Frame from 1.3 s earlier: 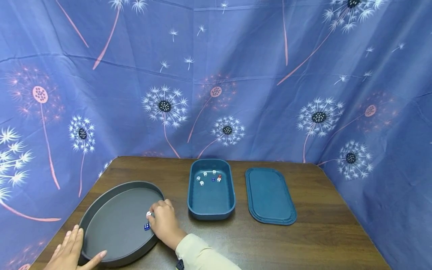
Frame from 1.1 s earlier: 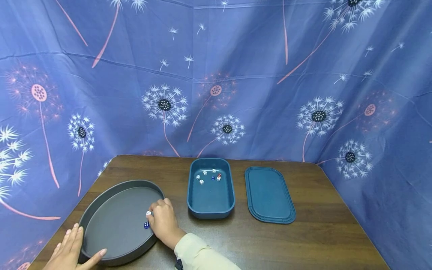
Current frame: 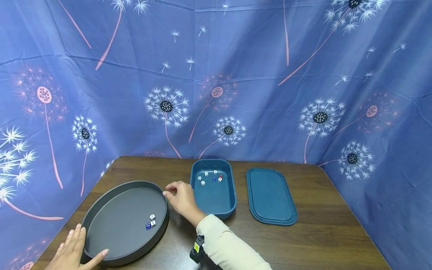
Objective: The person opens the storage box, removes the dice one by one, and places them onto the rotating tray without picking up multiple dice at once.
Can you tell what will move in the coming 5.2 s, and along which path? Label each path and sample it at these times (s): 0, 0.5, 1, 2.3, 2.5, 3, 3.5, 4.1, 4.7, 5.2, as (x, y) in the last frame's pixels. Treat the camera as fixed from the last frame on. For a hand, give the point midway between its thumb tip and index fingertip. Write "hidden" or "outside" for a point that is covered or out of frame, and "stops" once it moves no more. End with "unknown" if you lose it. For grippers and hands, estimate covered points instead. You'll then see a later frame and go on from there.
white die: (203, 182) (203, 182) (203, 182) (203, 182) (204, 186) (204, 187) (204, 188) (188, 179) (150, 200) (145, 216)
right hand: (168, 193) (207, 177) (211, 180) (206, 188) (208, 190) (208, 191) (208, 192) (191, 182) (153, 204) (148, 220)

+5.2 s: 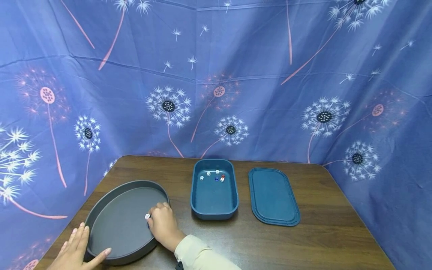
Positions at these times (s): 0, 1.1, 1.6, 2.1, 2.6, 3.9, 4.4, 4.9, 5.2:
blue die: (217, 179) (217, 179) (217, 179) (217, 179) (217, 180) (216, 184) (197, 175) (158, 191) (144, 208)
right hand: (150, 220) (180, 178) (214, 169) (220, 179) (220, 182) (219, 186) (200, 176) (158, 194) (144, 212)

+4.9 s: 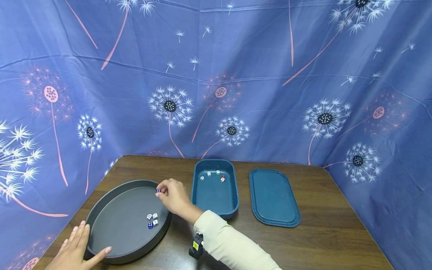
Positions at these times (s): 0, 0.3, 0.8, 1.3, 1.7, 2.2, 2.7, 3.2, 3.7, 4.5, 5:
blue die: (159, 191) (145, 207) (144, 219) (144, 220) (145, 224) stops
right hand: (159, 194) (145, 211) (144, 222) (144, 223) (149, 209) (177, 185) (212, 172) (224, 174) (226, 181) stops

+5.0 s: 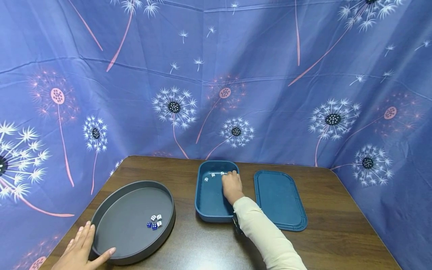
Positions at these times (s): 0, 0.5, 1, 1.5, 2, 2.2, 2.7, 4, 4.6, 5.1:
white die with red pip: hidden hidden hidden hidden hidden (224, 181) (222, 183) (147, 210) (147, 227) (149, 228)
right hand: (230, 185) (229, 185) (226, 185) (228, 183) (227, 183) (228, 184) (227, 186) (149, 213) (148, 230) (147, 225)

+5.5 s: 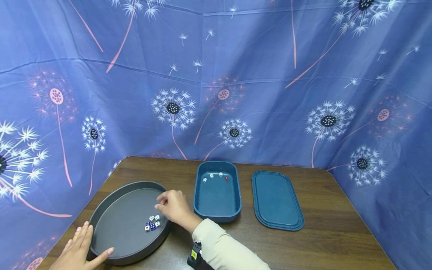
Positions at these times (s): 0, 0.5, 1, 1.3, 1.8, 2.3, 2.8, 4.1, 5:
white die: (205, 180) (205, 180) (205, 180) (205, 180) (205, 180) (205, 180) (205, 180) (204, 188) (179, 180)
right hand: (158, 205) (197, 178) (213, 169) (213, 172) (208, 180) (206, 185) (206, 185) (208, 190) (181, 182)

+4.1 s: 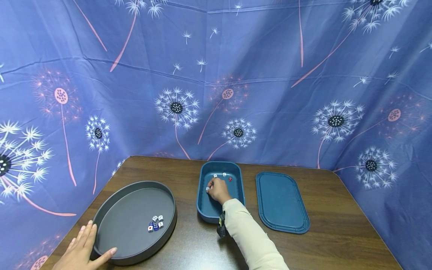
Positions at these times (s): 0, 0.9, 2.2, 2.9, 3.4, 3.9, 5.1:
white die: (207, 189) (182, 181) (147, 230) (147, 235) stops
right hand: (212, 191) (185, 183) (149, 234) (147, 230) (160, 209) (205, 175) (217, 181)

